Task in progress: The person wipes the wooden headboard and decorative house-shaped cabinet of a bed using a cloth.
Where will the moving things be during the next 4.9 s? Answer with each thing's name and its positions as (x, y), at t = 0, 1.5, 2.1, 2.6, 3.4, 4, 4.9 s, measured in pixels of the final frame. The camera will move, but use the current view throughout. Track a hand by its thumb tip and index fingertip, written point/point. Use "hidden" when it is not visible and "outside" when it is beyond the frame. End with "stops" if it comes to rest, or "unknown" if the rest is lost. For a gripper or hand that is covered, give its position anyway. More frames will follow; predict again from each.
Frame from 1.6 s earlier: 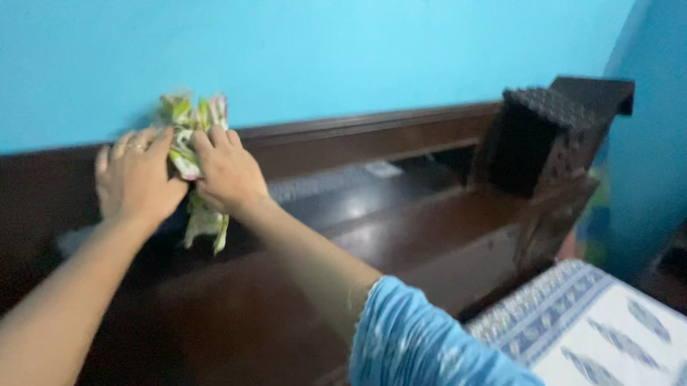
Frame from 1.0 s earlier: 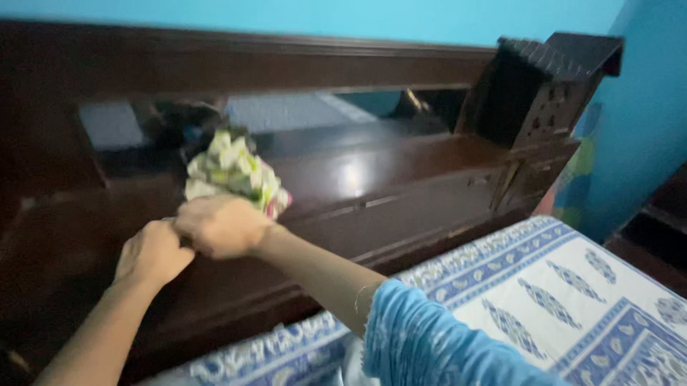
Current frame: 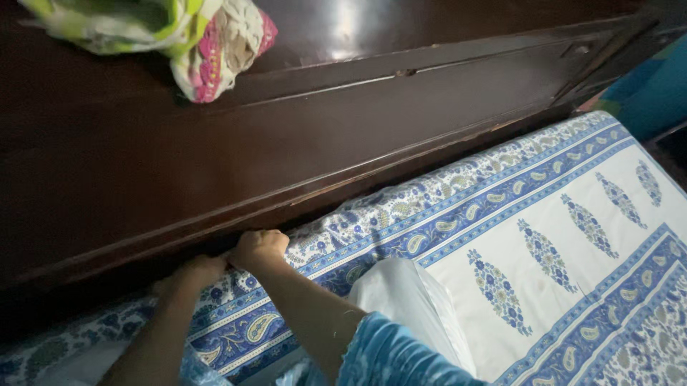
small white and clear plastic wrapper: hidden hidden hidden hidden (211, 259) (267, 171) (402, 160)
left hand: (228, 257)/(217, 263) (214, 256)/(198, 258) (209, 260)/(192, 270) (217, 254)/(182, 254) (198, 262)/(195, 263) (259, 189)/(261, 170) (405, 179)/(413, 157)
right hand: (227, 251)/(249, 239) (224, 254)/(232, 254) (222, 258)/(231, 254) (220, 257)/(232, 257) (226, 261)/(225, 257) (279, 180)/(267, 189) (401, 167)/(416, 152)

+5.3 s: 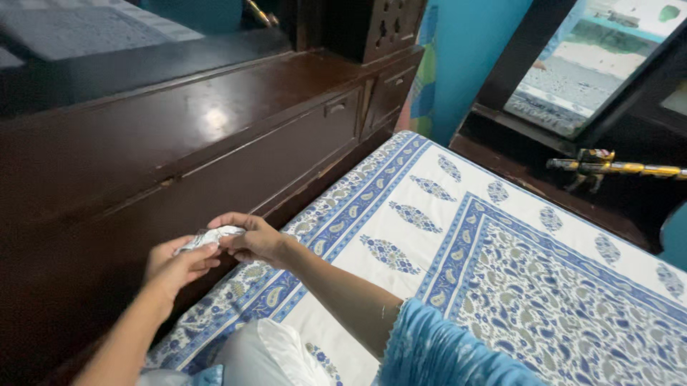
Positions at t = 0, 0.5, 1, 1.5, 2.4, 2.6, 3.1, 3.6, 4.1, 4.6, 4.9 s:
small white and clear plastic wrapper: (213, 237) (215, 237) (344, 249) (506, 110) hidden hidden hidden hidden hidden hidden hidden
left hand: (213, 250)/(214, 246) (216, 255)/(220, 244) (339, 234)/(336, 236) (450, 141)/(430, 144) (365, 130)/(350, 125) (271, 134)/(267, 126) outside outside outside outside outside
right hand: (222, 242)/(214, 225) (220, 249)/(220, 248) (359, 247)/(353, 255) (480, 152)/(489, 148) (377, 135)/(371, 131) (291, 117)/(284, 114) outside outside outside outside outside

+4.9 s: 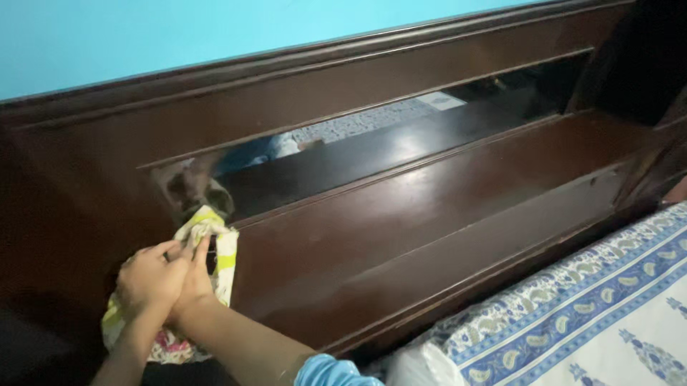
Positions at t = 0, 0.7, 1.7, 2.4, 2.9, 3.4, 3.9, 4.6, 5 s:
green and white floral cloth: (182, 281) (414, 182) (273, 226) (166, 284) (164, 307) (297, 210) (385, 196) (277, 245) (160, 316)
left hand: (191, 248)/(180, 245) (442, 164)/(427, 156) (287, 207)/(283, 198) (175, 257)/(151, 255) (167, 263)/(140, 272) (330, 170)/(302, 174) (416, 157)/(394, 158) (270, 204)/(261, 204) (146, 288)/(130, 295)
right hand: (151, 296)/(154, 256) (362, 175)/(359, 175) (225, 226)/(223, 214) (126, 297)/(119, 287) (88, 341)/(76, 326) (293, 208)/(285, 190) (381, 181)/(381, 170) (247, 238)/(253, 218) (77, 340)/(98, 302)

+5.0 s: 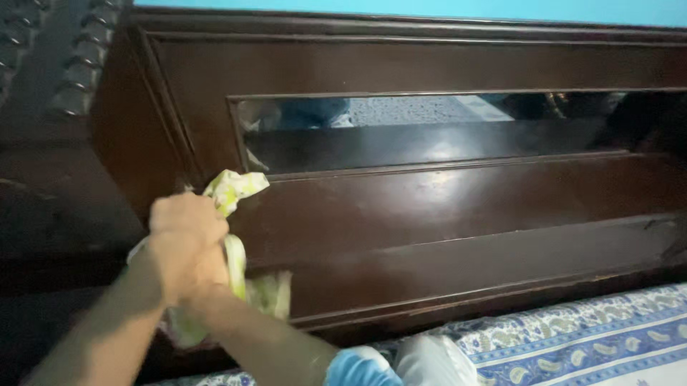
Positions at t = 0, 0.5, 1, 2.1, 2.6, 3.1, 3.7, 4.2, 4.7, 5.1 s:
green and white floral cloth: (220, 252) (249, 255) (471, 213) (160, 132) (180, 150) (348, 88) (517, 141) (518, 78) (234, 128) (231, 174)
left hand: (217, 225)/(201, 228) (251, 186)/(249, 195) (453, 195)/(441, 180) (82, 11)/outside (178, 19)/outside (431, 38)/(420, 0) (649, 55)/outside (494, 82)/(514, 42) (213, 57)/(193, 33) (211, 146)/(171, 105)
right hand: (156, 253)/(175, 228) (251, 232)/(252, 199) (543, 175)/(542, 166) (102, 50)/(91, 10) (159, 57)/(148, 28) (379, 48)/(374, 21) (553, 41)/(563, 21) (434, 84)/(449, 54) (180, 153)/(167, 109) (171, 206)/(171, 174)

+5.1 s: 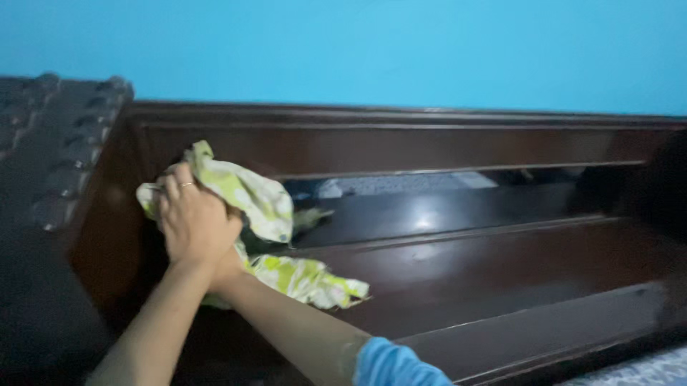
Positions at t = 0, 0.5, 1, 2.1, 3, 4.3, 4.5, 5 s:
green and white floral cloth: (247, 231) (277, 266) (308, 272) (173, 254) (190, 221) (31, 181) (68, 228) (231, 283)
left hand: (234, 208)/(202, 169) (243, 244)/(190, 220) (252, 252)/(232, 266) (121, 100)/(107, 79) (134, 98)/(118, 88) outside outside (174, 275)/(183, 268)
right hand: (182, 261)/(184, 229) (189, 287)/(194, 263) (205, 295)/(214, 276) (163, 138)/(155, 130) (175, 109)/(178, 95) outside outside (200, 300)/(186, 281)

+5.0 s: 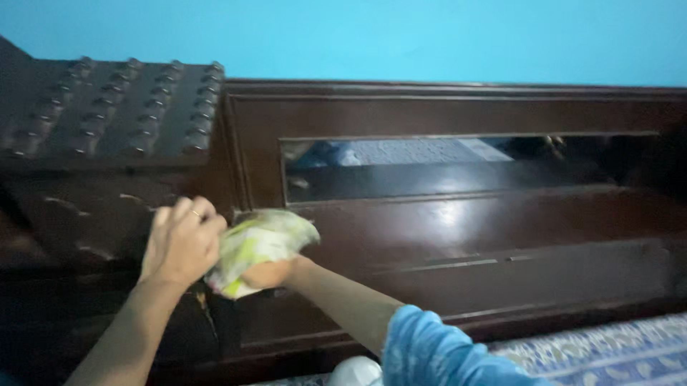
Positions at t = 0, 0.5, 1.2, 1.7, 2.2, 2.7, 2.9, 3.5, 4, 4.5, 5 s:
green and white floral cloth: (258, 247) (431, 191) (345, 208) (486, 199) (366, 210) (296, 242) (360, 235) (504, 207) (432, 191) (443, 202) hidden
left hand: (214, 232)/(221, 227) (300, 223)/(301, 205) (294, 195)/(290, 185) (373, 203)/(365, 192) (300, 127)/(303, 143) (283, 200)/(282, 212) (361, 185)/(358, 197) (466, 213)/(461, 202) (346, 173)/(345, 156) (489, 245)/(492, 229) outside
right hand: (234, 260)/(221, 244) (403, 160)/(413, 155) (307, 225)/(295, 212) (456, 207)/(446, 199) (312, 195)/(307, 182) (240, 281)/(250, 276) (327, 269)/(321, 249) (476, 219)/(475, 197) (387, 200)/(392, 198) (521, 221)/(521, 221) outside

